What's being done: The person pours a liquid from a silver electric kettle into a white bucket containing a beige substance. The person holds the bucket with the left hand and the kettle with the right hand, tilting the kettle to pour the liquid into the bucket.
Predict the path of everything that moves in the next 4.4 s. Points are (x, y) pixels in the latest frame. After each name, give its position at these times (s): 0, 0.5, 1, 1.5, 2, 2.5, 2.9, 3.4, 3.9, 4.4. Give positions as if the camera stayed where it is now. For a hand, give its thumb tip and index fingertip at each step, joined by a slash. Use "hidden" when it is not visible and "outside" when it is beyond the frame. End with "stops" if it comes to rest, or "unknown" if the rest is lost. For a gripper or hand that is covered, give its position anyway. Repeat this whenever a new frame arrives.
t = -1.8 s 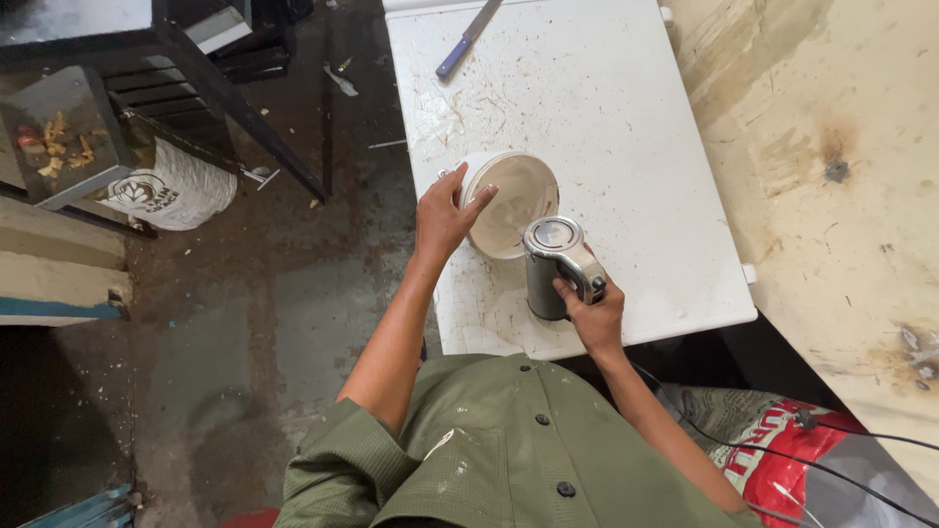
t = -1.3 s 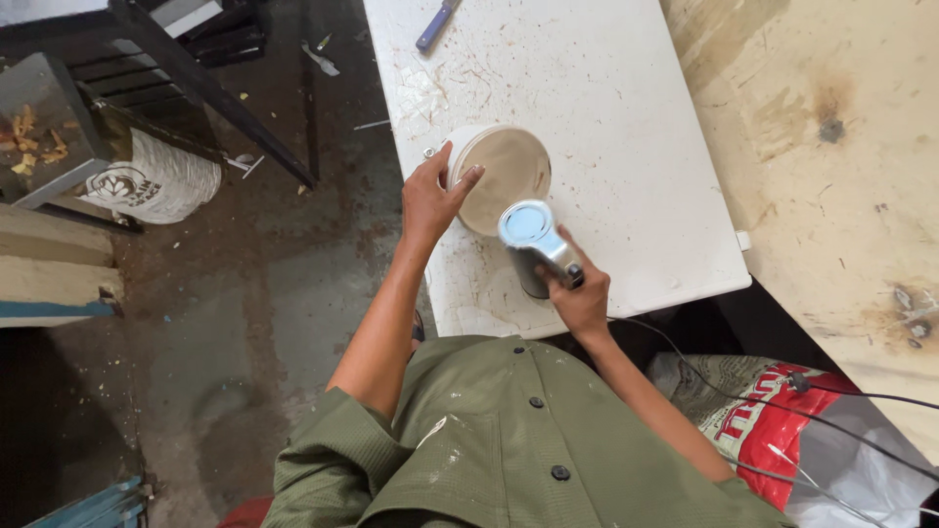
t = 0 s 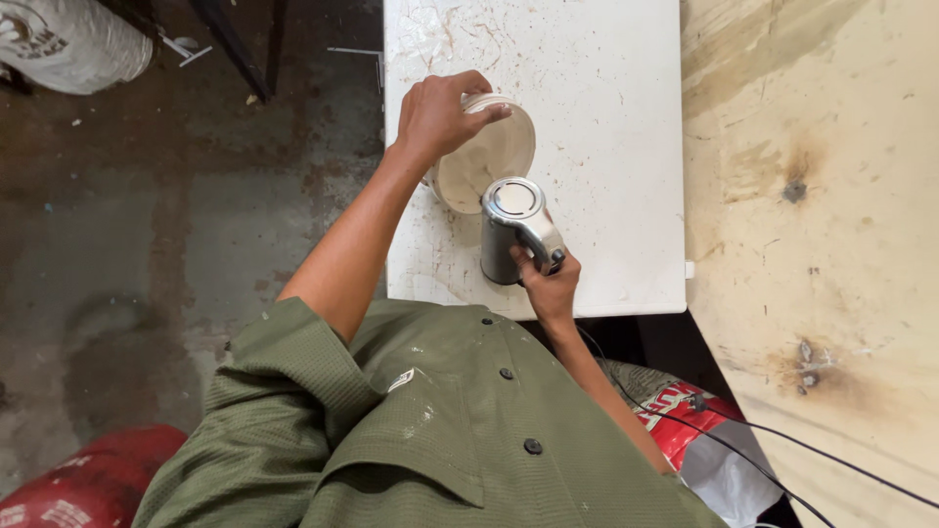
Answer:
white plastic bucket: (483, 154) (482, 156) (481, 159) (490, 155) (489, 154) (495, 155) stops
right hand: (515, 250)/(537, 219) (517, 242)/(527, 241) (510, 255)/(534, 214) (521, 251)/(547, 211) (524, 242)/(541, 223) (525, 250)/(550, 211) (527, 252)/(553, 211) (525, 251)/(551, 211) (522, 254)/(547, 217) (523, 263)/(547, 221)

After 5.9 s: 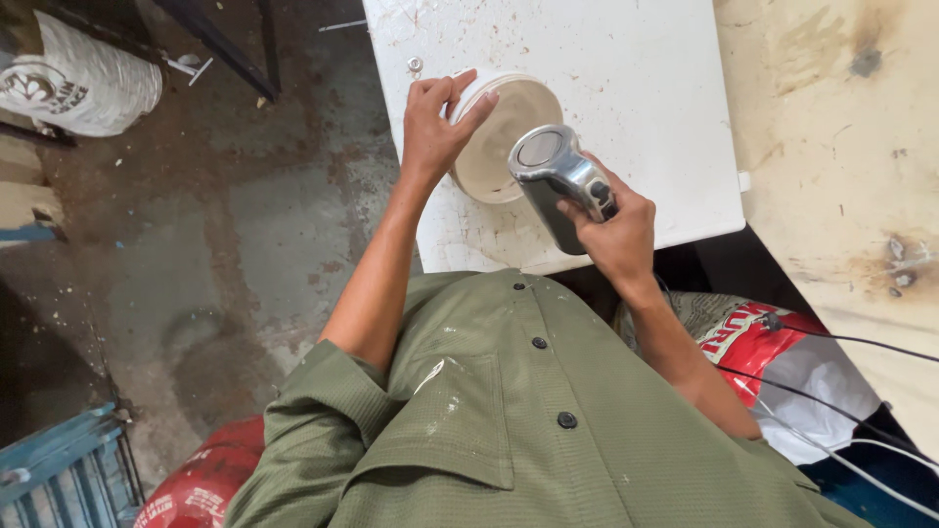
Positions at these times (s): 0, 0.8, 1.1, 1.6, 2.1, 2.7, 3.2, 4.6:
silver electric hand mixer (kettle-like): (559, 185) (551, 183) (549, 196) (540, 198) (550, 193) (558, 185) (552, 202) (547, 202)
left hand: (494, 99)/(455, 116) (505, 104)/(479, 74) (499, 105)/(475, 79) (494, 107)/(472, 84) (485, 104)/(461, 96) (500, 117)/(479, 90) (489, 106)/(465, 87) (497, 98)/(448, 116)
right hand: (557, 202)/(580, 147) (551, 205)/(572, 150) (548, 216)/(567, 159) (542, 220)/(561, 163) (547, 211)/(566, 158) (558, 207)/(582, 158) (554, 222)/(576, 176) (548, 241)/(573, 191)

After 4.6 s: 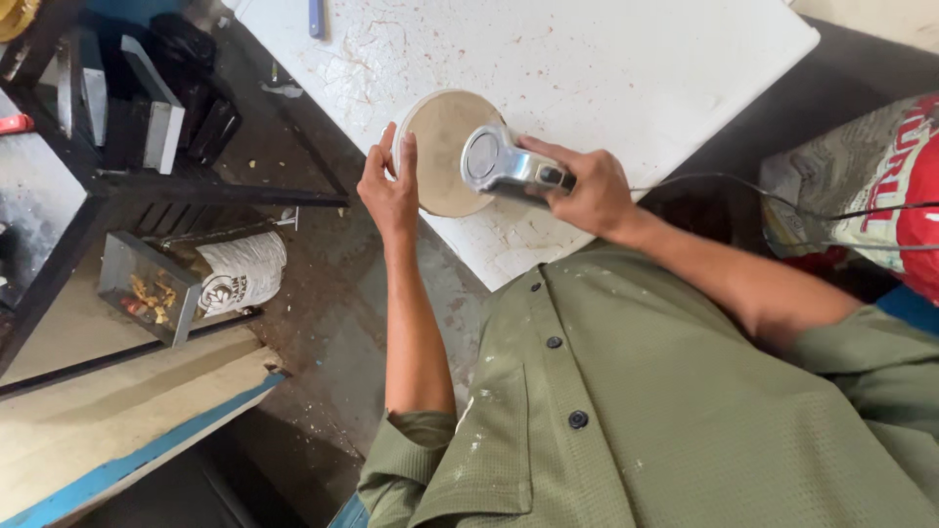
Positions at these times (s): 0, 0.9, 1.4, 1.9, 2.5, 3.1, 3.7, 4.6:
silver electric hand mixer (kettle-like): (512, 167) (499, 163) (510, 170) (520, 161) (518, 169) (504, 171) (495, 162) (487, 145)
white plastic bucket: (450, 153) (449, 147) (454, 135) (450, 143) (460, 140) (452, 142) (444, 139) (429, 126)
left hand: (409, 131)/(395, 172) (407, 130)/(391, 169) (407, 129)/(392, 168) (411, 128)/(399, 154) (428, 109)/(408, 114) (420, 112)/(399, 109) (421, 107)/(387, 94) (385, 101)/(368, 106)
right hand: (545, 195)/(523, 142) (537, 191)/(506, 135) (546, 202)/(509, 152) (539, 182)/(528, 128) (534, 199)/(521, 147) (523, 191)/(502, 143) (520, 187)/(498, 138) (523, 168)/(496, 119)

